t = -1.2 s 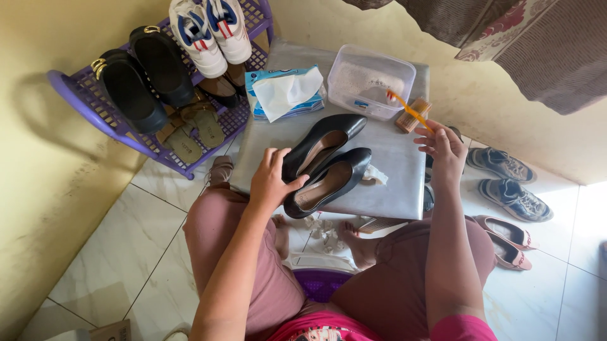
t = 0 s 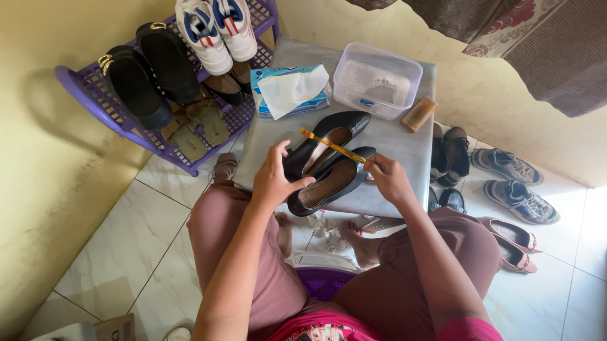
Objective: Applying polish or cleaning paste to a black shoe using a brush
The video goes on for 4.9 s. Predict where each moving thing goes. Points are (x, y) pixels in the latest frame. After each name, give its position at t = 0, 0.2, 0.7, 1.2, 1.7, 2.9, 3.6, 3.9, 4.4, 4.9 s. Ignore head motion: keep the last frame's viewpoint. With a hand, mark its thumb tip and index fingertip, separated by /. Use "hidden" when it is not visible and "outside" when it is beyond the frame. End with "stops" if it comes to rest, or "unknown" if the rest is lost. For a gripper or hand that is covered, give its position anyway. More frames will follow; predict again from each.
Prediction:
orange toothbrush: (336, 147) (337, 150) (340, 153) (330, 163) (354, 139) (380, 134) (376, 134) (358, 137) (340, 143) (331, 162)
right hand: (370, 167)/(363, 167) (370, 169)/(362, 172) (375, 175)/(359, 156) (362, 174)/(349, 168) (373, 159)/(363, 148) (398, 155)/(390, 143) (392, 156)/(385, 144) (377, 155)/(368, 145) (365, 160)/(354, 151) (359, 173)/(350, 165)

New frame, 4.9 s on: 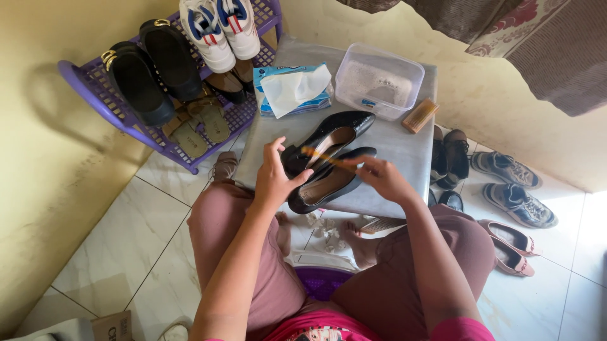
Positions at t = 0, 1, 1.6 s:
orange toothbrush: (333, 161) (348, 139) (362, 127)
right hand: (360, 172)/(351, 164) (367, 157)/(363, 147) (376, 147)/(369, 142)

